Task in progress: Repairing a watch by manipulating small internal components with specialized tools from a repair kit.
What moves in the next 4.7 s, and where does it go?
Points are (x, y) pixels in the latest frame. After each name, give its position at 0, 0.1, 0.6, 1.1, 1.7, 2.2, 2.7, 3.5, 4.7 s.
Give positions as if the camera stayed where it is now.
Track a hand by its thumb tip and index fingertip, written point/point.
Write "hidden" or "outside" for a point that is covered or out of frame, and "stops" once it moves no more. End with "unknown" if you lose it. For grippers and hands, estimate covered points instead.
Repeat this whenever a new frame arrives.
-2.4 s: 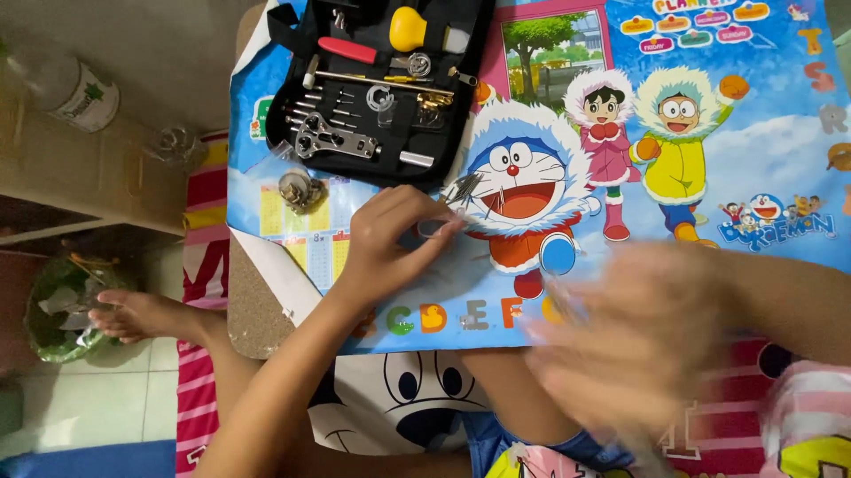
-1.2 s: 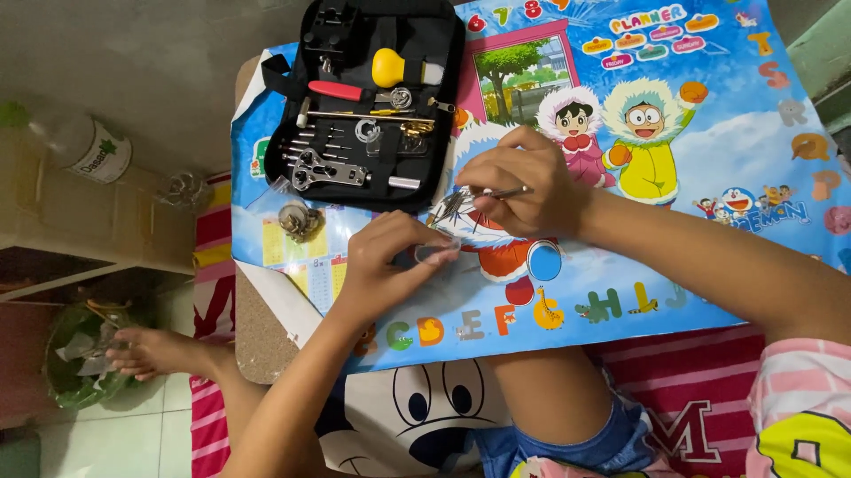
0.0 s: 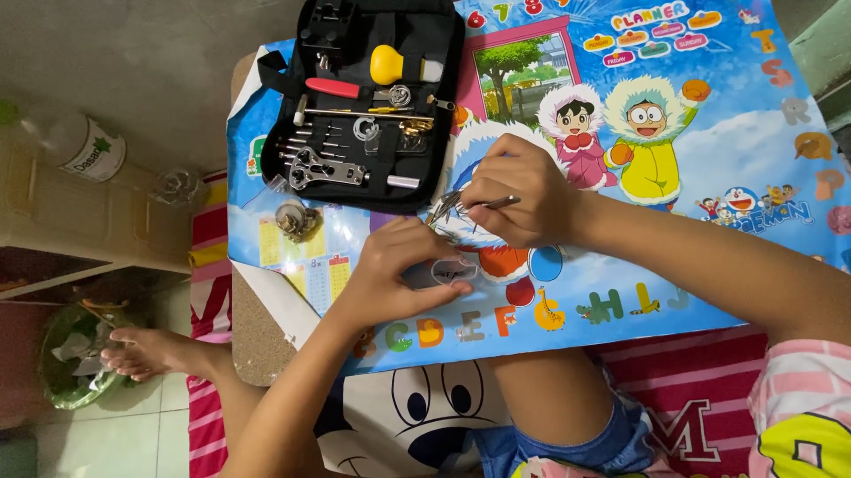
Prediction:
metal tweezers: (489, 203) (488, 203) (481, 213) (481, 235) (476, 236) (474, 234) (504, 161) (490, 190) (482, 177)
right hand: (466, 213)/(467, 209) (465, 211)/(469, 210) (455, 217)/(471, 228) (454, 242)/(472, 235) (449, 244)/(478, 235) (449, 242)/(476, 234) (469, 184)/(508, 190) (465, 205)/(504, 204) (463, 182)/(515, 207)

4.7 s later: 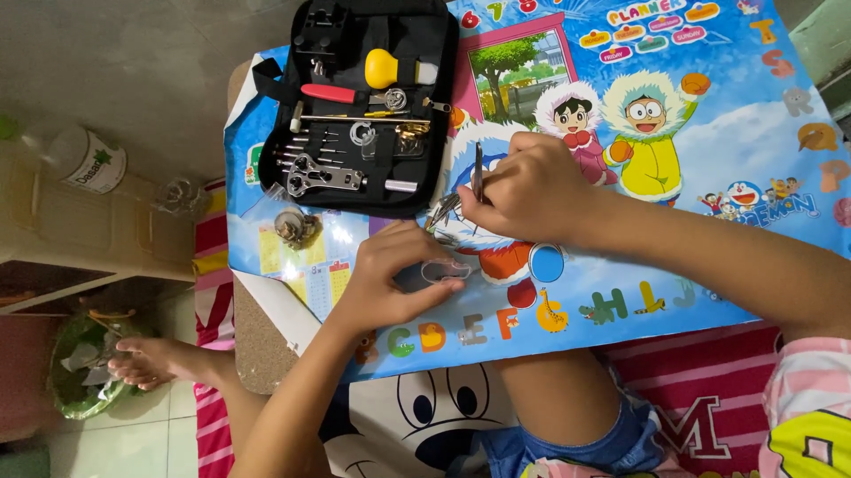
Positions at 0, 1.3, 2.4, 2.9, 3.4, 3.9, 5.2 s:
metal tweezers: (477, 179) (538, 244) (480, 185) (477, 179) (518, 179) (508, 224) (478, 176)
right hand: (459, 185)/(511, 207) (474, 273)/(486, 255) (463, 195)/(518, 202) (466, 190)/(510, 203) (475, 194)/(508, 223) (459, 244)/(495, 257) (464, 183)/(511, 200)

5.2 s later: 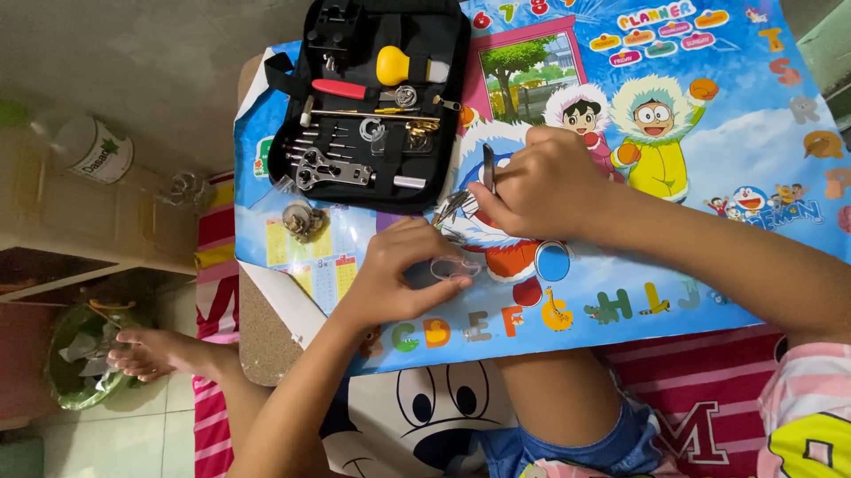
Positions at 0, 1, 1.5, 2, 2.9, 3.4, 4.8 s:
metal tweezers: (488, 175) (522, 150) (524, 220) (520, 240) (511, 216) (488, 198) (500, 195)
right hand: (474, 182)/(520, 200) (483, 168)/(509, 202) (474, 245)/(500, 259) (473, 263)/(501, 253) (469, 223)/(504, 225) (457, 203)/(496, 210) (464, 202)/(496, 207)

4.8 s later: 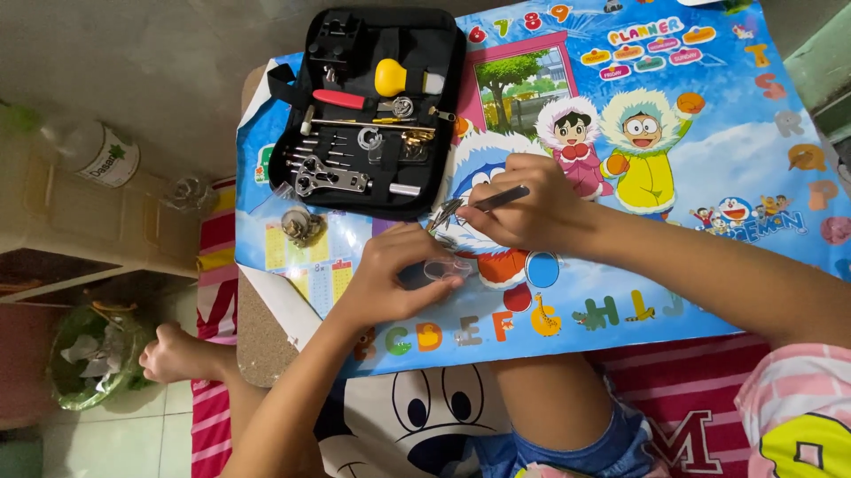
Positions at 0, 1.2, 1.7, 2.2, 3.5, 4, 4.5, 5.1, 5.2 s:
metal tweezers: (492, 202) (485, 188) (486, 198) (530, 172) (493, 299) (502, 316) (487, 315) stops
right hand: (457, 208)/(489, 213) (460, 192)/(489, 202) (457, 200)/(486, 207) (477, 192)/(502, 218) (484, 339)/(541, 300) (495, 357)/(519, 320) (471, 346)/(494, 318) (475, 350)/(501, 316) (466, 350)/(498, 321)

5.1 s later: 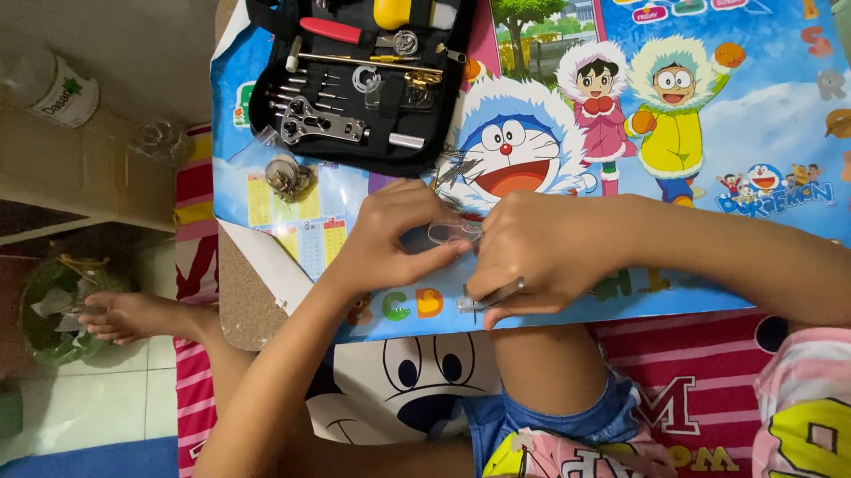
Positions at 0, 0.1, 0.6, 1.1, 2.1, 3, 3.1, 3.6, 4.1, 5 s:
metal tweezers: (496, 295) (494, 295) (492, 296) (545, 144) (538, 167) (491, 179) (499, 165) (569, 211) (550, 222) (507, 153)
right hand: (482, 327)/(511, 291) (472, 326)/(507, 297) (467, 332)/(527, 301) (481, 214)/(504, 229) (476, 187)/(501, 208) (481, 199)/(525, 203) (482, 180)/(527, 193) (493, 229)/(511, 240) (482, 240)/(490, 240) (477, 169)/(522, 171)

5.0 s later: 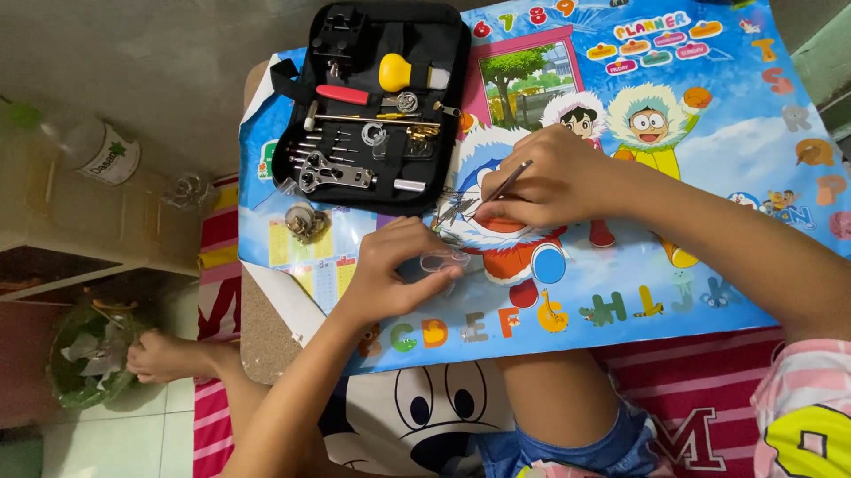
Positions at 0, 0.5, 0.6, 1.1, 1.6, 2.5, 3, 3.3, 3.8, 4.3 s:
metal tweezers: (499, 190) (504, 176) (506, 174) (523, 201) (524, 165) (502, 178) (505, 166) (516, 154) (517, 189) (514, 189)
left hand: (464, 270)/(457, 264) (462, 273)/(457, 268) (463, 273)/(457, 268) (464, 273)/(455, 269) (465, 273)/(458, 268) (447, 258)/(443, 257) (451, 260)/(446, 257) (452, 260)/(447, 258) (458, 266)/(450, 263) (457, 266)/(449, 264)
right hand: (473, 205)/(514, 205) (478, 194)/(490, 201) (477, 190)/(488, 200) (473, 226)/(481, 248) (480, 189)/(493, 221) (476, 190)/(493, 199) (478, 181)/(498, 198) (483, 172)/(490, 202) (474, 213)/(473, 235) (471, 218)/(476, 238)

